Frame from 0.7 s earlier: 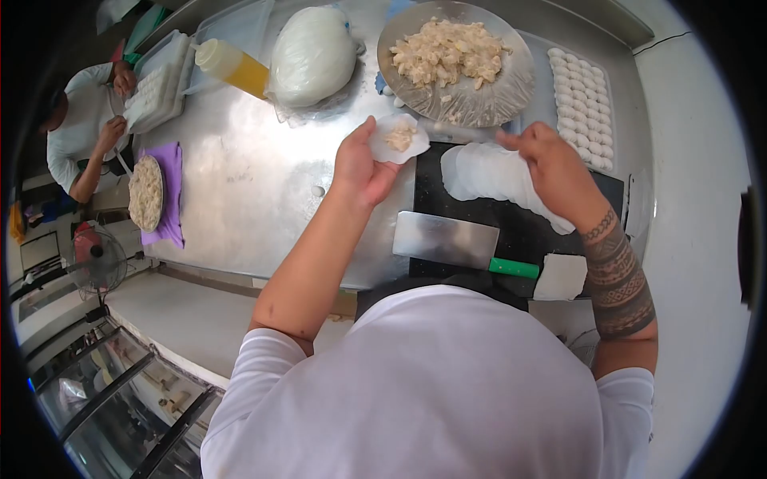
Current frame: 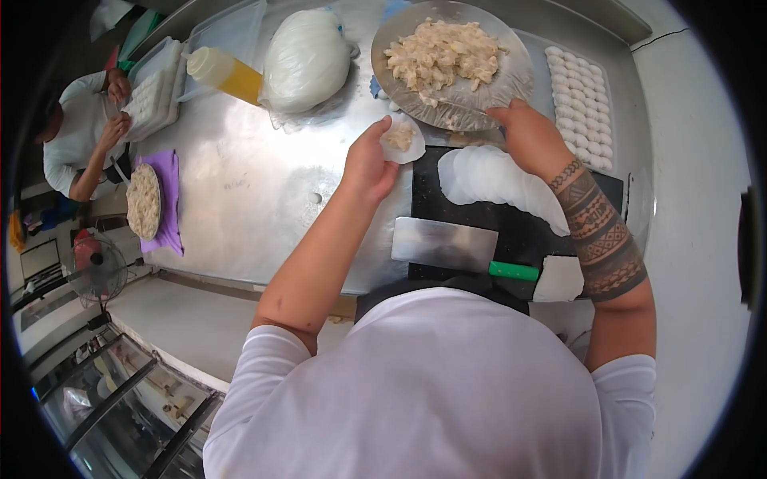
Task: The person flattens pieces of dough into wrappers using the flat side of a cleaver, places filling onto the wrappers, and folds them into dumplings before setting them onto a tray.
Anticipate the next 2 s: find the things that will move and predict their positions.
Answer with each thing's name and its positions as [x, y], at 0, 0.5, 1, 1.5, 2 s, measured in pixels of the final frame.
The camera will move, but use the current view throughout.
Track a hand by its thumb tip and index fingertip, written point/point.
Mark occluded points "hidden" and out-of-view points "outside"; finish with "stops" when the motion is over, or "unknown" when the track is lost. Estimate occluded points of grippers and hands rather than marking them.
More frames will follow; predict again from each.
round dumpling wrapper with filling: [401, 139] [416, 139] [407, 148] [382, 155] [364, 215]
flat metal filling spatula: [465, 109] [466, 135] [472, 147] [476, 115] [520, 154]
left hand: [384, 118]/[399, 117] [396, 117]/[415, 114] [372, 123]/[407, 121] [342, 128]/[381, 123] [315, 191]/[363, 177]
right hand: [511, 127]/[492, 112] [525, 152]/[499, 137] [539, 177]/[506, 149] [546, 133]/[519, 113] [383, 251]/[374, 233]

